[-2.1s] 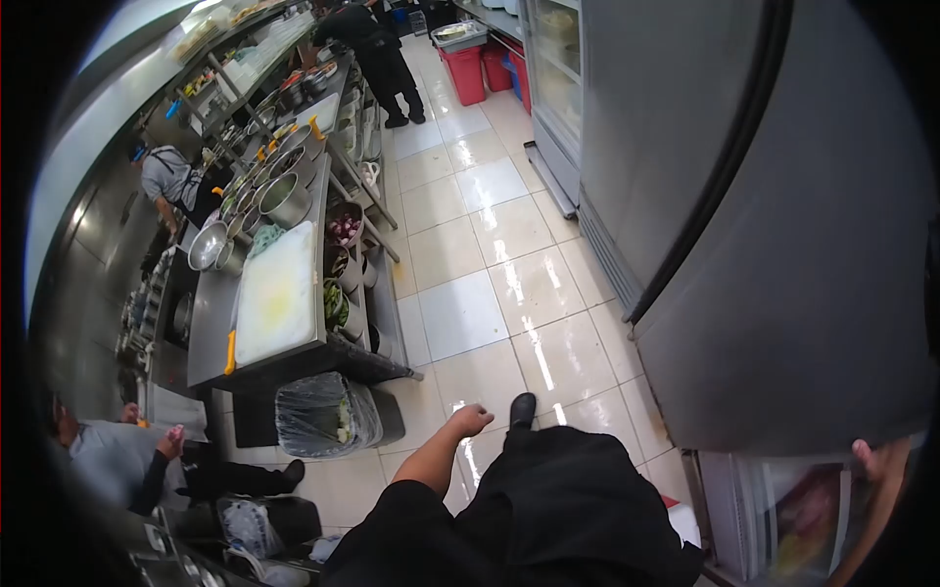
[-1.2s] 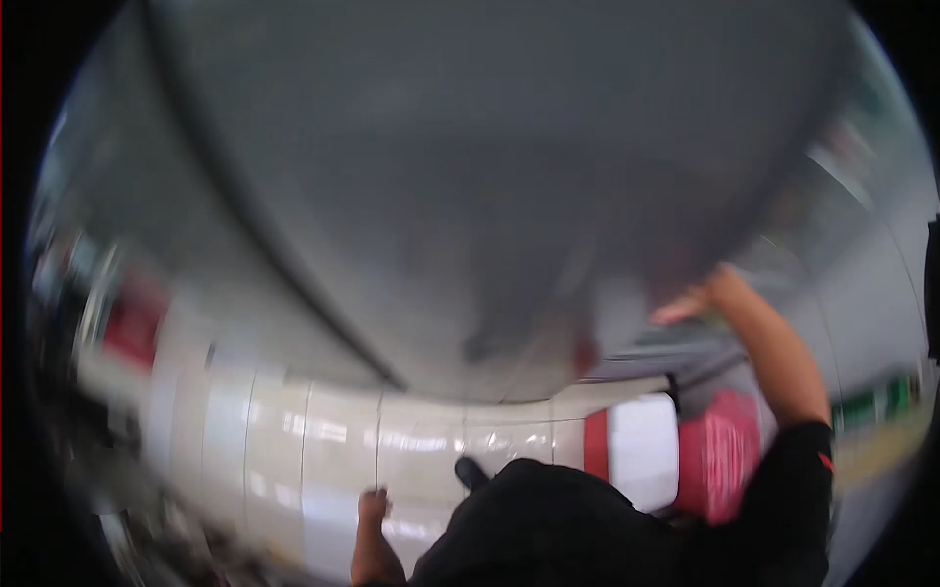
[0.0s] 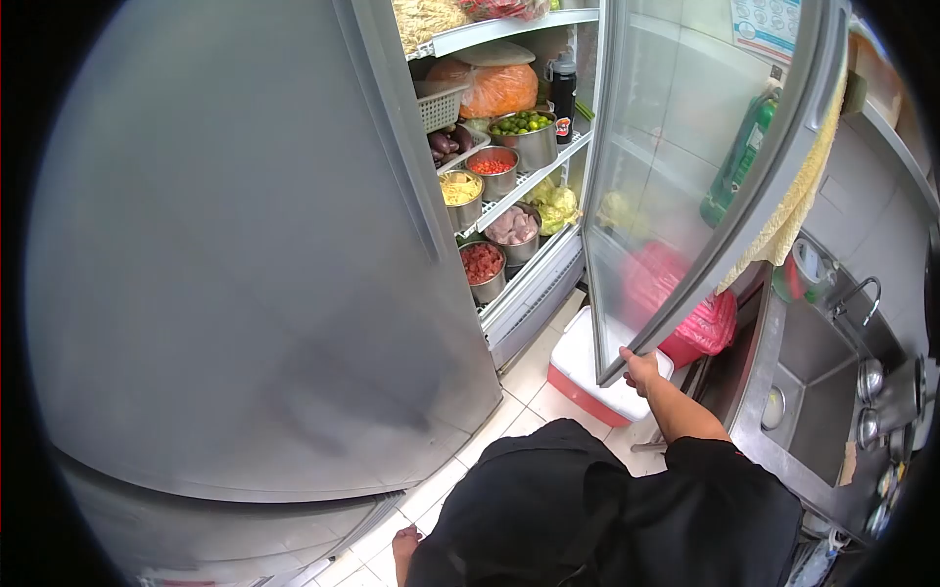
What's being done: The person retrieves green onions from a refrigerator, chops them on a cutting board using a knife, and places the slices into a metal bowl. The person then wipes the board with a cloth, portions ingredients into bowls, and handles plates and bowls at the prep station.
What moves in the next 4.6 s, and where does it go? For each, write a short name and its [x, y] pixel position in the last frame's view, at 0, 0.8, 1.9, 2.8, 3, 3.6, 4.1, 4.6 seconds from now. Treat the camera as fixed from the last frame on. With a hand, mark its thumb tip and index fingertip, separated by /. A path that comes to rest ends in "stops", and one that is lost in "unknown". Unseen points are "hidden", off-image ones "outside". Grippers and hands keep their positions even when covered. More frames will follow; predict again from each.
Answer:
glass refrigerator door: [698, 176] [700, 53] stops
bag of red chilies: [502, 7] [502, 7] outside outside outside stops
left hand: [415, 523]/[415, 525] outside outside outside outside outside outside outside
right hand: [616, 350]/[630, 349] [540, 21]/outside outside outside outside [525, 4]/outside outside outside

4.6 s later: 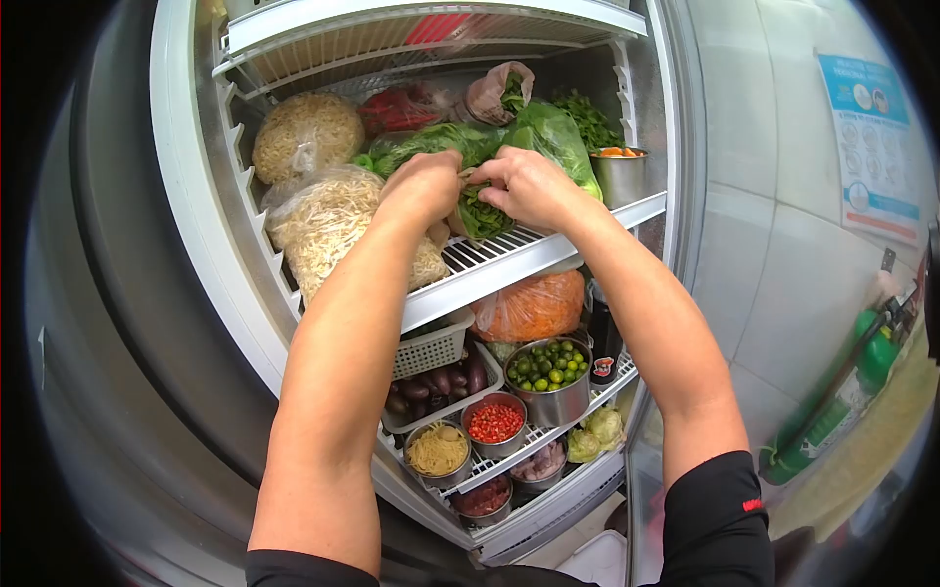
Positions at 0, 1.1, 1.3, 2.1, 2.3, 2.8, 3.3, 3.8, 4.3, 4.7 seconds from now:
green onion stalk: hidden hidden hidden hidden hidden [464, 185] [532, 191] [634, 161] [575, 356] outside
left hand: [442, 185]/[449, 173] [440, 191]/[445, 177] [442, 187]/[447, 175] [440, 196]/[444, 197] [438, 194]/[445, 194] [438, 193]/[442, 191] [465, 168]/[458, 159] [562, 204]/[550, 195] [540, 385]/[573, 392] outside
right hand: [488, 199]/[472, 178] [496, 186]/[491, 173] [495, 198]/[491, 178] [479, 186]/[484, 189] [481, 191]/[486, 195] [505, 199]/[512, 201] [650, 179]/[655, 173] [764, 139]/[753, 137] [674, 159]/[659, 164] [623, 276]/[594, 267]

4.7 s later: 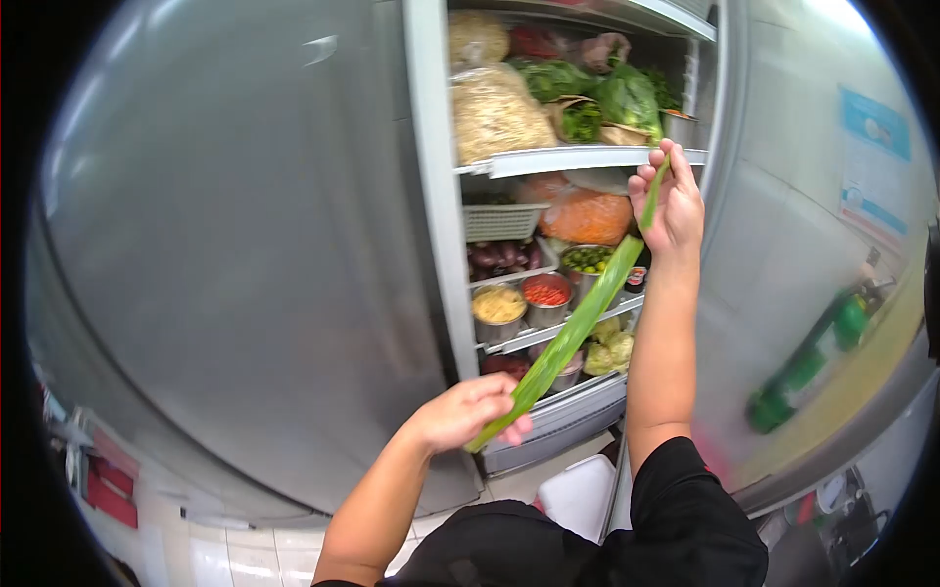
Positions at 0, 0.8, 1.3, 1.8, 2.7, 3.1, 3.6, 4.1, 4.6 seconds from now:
green onion stalk: [570, 338] outside hidden hidden hidden hidden hidden hidden hidden
left hand: [509, 402]/[521, 407] outside unknown

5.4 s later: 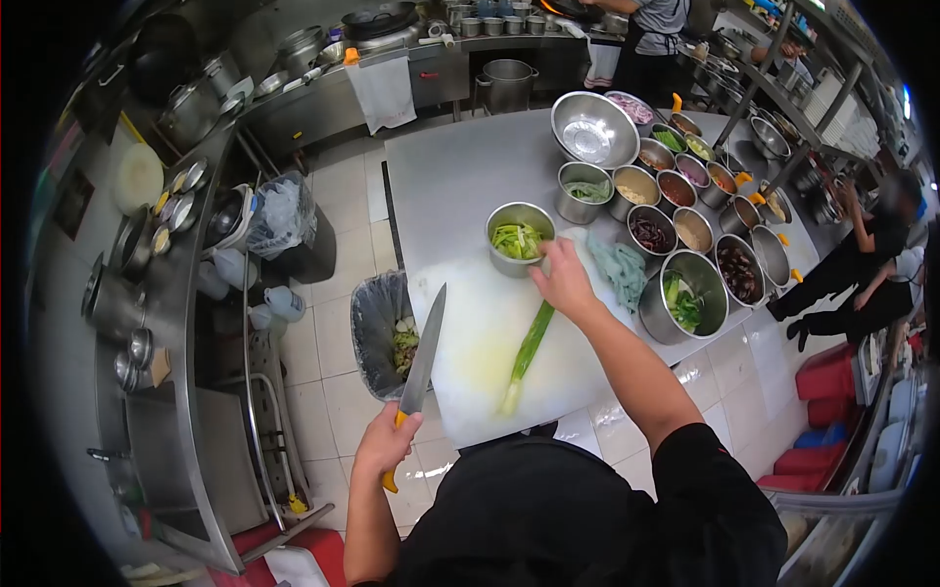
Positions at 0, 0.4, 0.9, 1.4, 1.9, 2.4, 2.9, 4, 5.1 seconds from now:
green onion stalk: [530, 343] [538, 320] [542, 316] [543, 329] [553, 323] [526, 321] [524, 320] [511, 330] [479, 338]
yellow-handled knife: [416, 382] [431, 383] [459, 384] [465, 389] [418, 366] [445, 383] [456, 370] [471, 367] [463, 369]
left hand: [419, 417]/[408, 416] [413, 432]/[406, 431] [427, 432]/[416, 427] [433, 445]/[423, 439] [405, 413]/[397, 410] [414, 429]/[407, 424] [419, 413]/[415, 409] [441, 401]/[435, 397] [429, 407]/[423, 403]
right hand: [534, 273]/[542, 252] [530, 347]/[533, 329] [509, 348]/[508, 340] [502, 349]/[504, 341] [501, 354]/[501, 347] [502, 350]/[501, 338] [496, 350]/[495, 341] [512, 340]/[515, 331] [508, 340]/[509, 333]

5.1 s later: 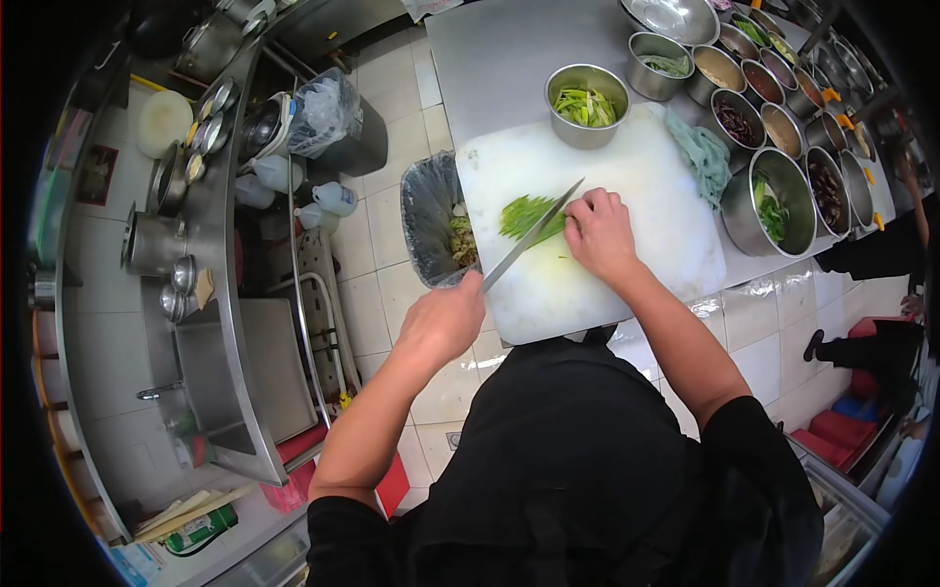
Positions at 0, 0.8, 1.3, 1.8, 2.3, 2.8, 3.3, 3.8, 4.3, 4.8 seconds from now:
green onion stalk: [538, 219] [536, 217] [536, 218] [540, 220] [540, 220] [551, 214] [575, 99] hidden hidden hidden
yellow-handled knife: [514, 254] [535, 239] [543, 241] [468, 266] [469, 276] [495, 318] [528, 258] [529, 287] [554, 242] [586, 196]
left hand: [475, 300]/[469, 295] [499, 279]/[493, 275] [510, 281]/[499, 276] [441, 318]/[433, 313] [443, 324]/[433, 322] [483, 334]/[483, 341] [521, 277]/[522, 286] [503, 348]/[499, 319] [525, 285]/[529, 257] [670, 341]/[707, 310]
right hand: [572, 223]/[574, 215] [586, 218]/[588, 212] [583, 225]/[583, 219] [549, 253]/[554, 251] [544, 175]/[561, 164] [540, 227]/[560, 202] [575, 98]/[584, 80] [589, 105]/[583, 101] [719, 244]/[733, 254] [627, 501]/[635, 505]

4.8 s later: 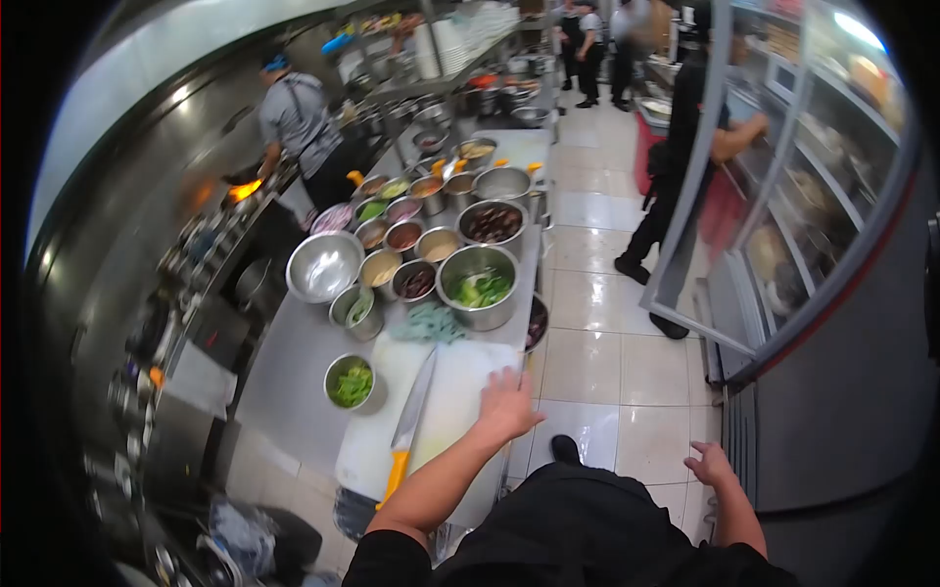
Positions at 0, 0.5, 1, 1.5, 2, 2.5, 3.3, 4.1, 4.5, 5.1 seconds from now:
left hand: [529, 413]/[520, 376] [515, 420]/[512, 380] [728, 563]/[744, 540] [751, 560]/[759, 546] unknown
right hand: [683, 460]/[694, 451] [677, 516]/[690, 502] outside unknown

